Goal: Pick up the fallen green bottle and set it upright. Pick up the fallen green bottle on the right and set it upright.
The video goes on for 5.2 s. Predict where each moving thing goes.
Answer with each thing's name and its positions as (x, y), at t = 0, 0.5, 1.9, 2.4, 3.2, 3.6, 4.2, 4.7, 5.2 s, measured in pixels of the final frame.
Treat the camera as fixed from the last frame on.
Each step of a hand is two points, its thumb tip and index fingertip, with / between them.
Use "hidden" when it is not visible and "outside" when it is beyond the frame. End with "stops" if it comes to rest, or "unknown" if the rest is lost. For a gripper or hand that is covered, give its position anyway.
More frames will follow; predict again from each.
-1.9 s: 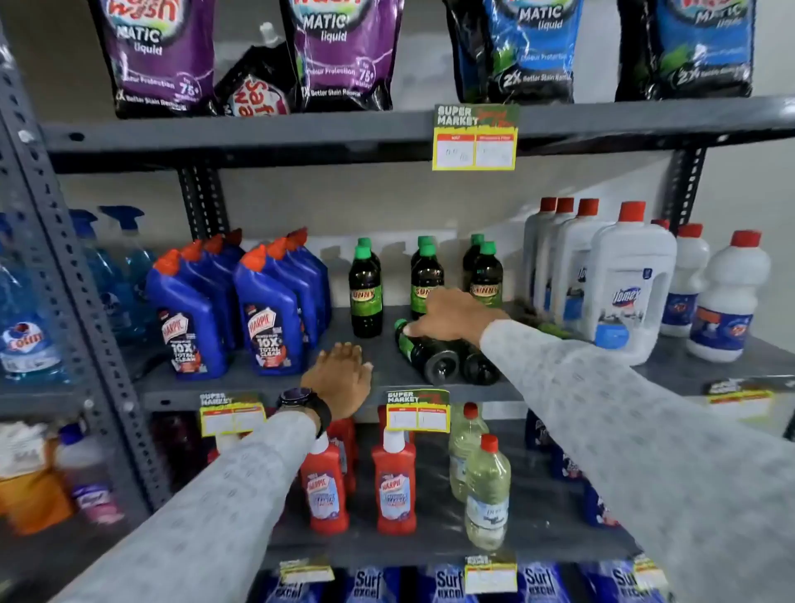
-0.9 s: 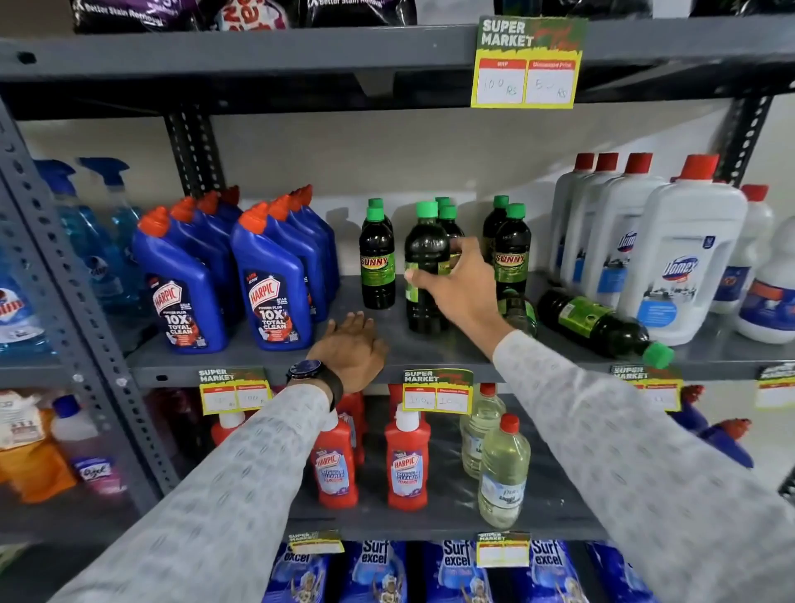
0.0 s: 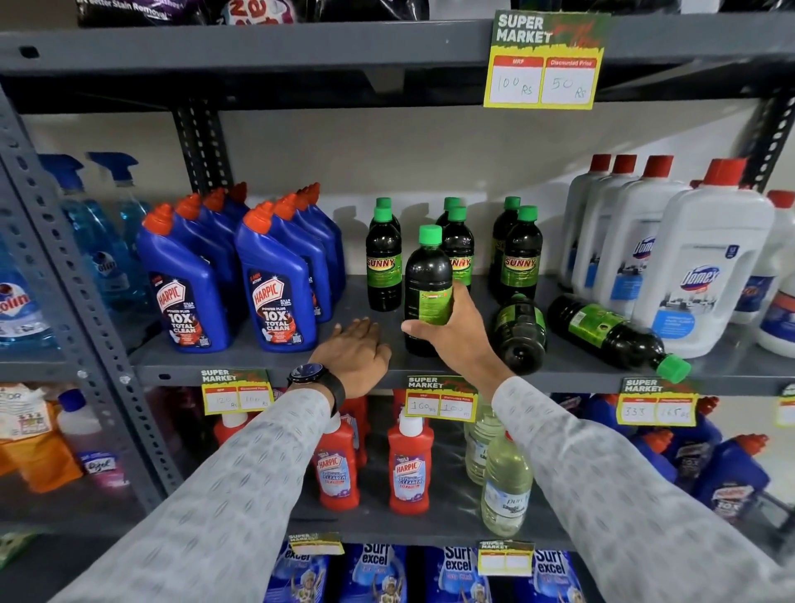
dark Sunny bottle with green cap: (518, 333) (518, 333) (518, 333) (524, 339) (502, 296) (499, 296) stops
right hand: (403, 327)/(433, 287) (408, 323)/(440, 288) (418, 289)/(462, 254) (491, 318)/(524, 322) (480, 306)/(517, 275) (489, 320)/(504, 285) (487, 328)/(500, 287) (479, 329)/(508, 290) (473, 330)/(510, 293)

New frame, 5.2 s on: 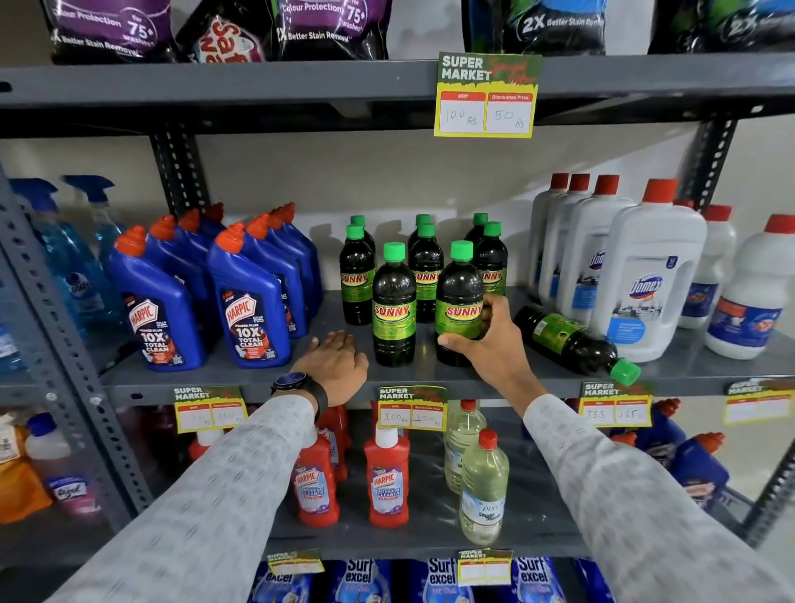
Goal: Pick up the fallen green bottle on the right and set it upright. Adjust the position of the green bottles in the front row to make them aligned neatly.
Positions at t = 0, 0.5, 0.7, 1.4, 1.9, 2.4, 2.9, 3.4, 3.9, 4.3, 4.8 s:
dark Sunny bottle with green cap: (570, 343) (570, 343) (582, 351) (551, 295) (530, 308) stops
left hand: (360, 353)/(349, 334) (360, 354)/(348, 338) (358, 354)/(346, 342) (360, 354)/(348, 341) (361, 354)/(350, 335) (359, 353)/(348, 335) (360, 353)/(349, 335) (359, 353)/(348, 336) (358, 353)/(348, 335) (362, 349)/(352, 325) (406, 348)/(381, 308)
right hand: (441, 341)/(475, 305) (540, 332)/(549, 306) (595, 356)/(627, 340) (540, 235)/(571, 245) (508, 256)/(542, 249) (516, 333)/(532, 297) (503, 338)/(541, 306) (506, 339)/(543, 304) (505, 340)/(545, 308) (521, 345)/(564, 310) (446, 349)/(483, 311)

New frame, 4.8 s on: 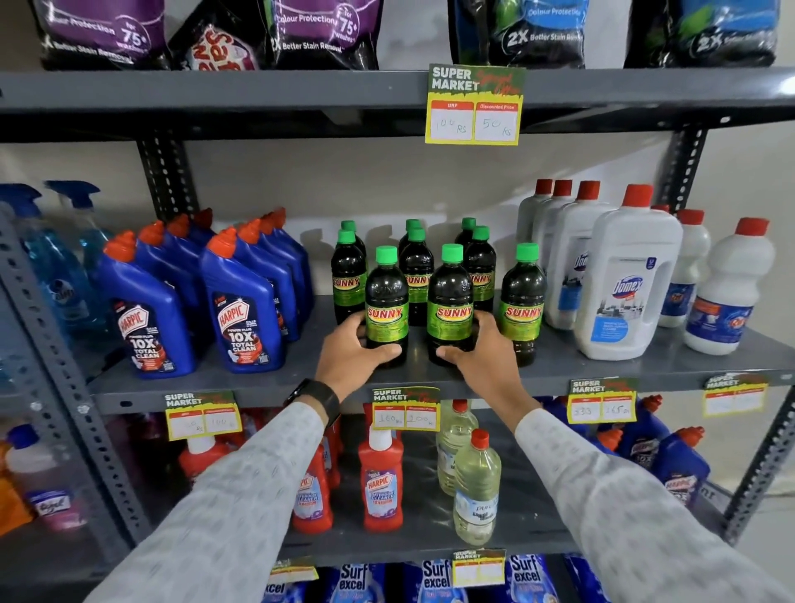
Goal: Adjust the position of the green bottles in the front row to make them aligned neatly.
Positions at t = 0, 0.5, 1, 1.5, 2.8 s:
dark Sunny bottle with green cap: (386, 310) (354, 311) stops
dark Sunny bottle with green cap: (450, 308) (421, 311) stops
dark Sunny bottle with green cap: (522, 308) (522, 308) (522, 308) (522, 308) (505, 310)
left hand: (400, 349)/(374, 311) (366, 352)/(347, 317) (365, 350)/(343, 317) (341, 368)/(324, 355) (340, 369)/(327, 356)
right hand: (439, 351)/(474, 313) (413, 353)/(441, 318) (415, 356)/(447, 314) (509, 349)/(543, 313) (489, 351)/(520, 316)

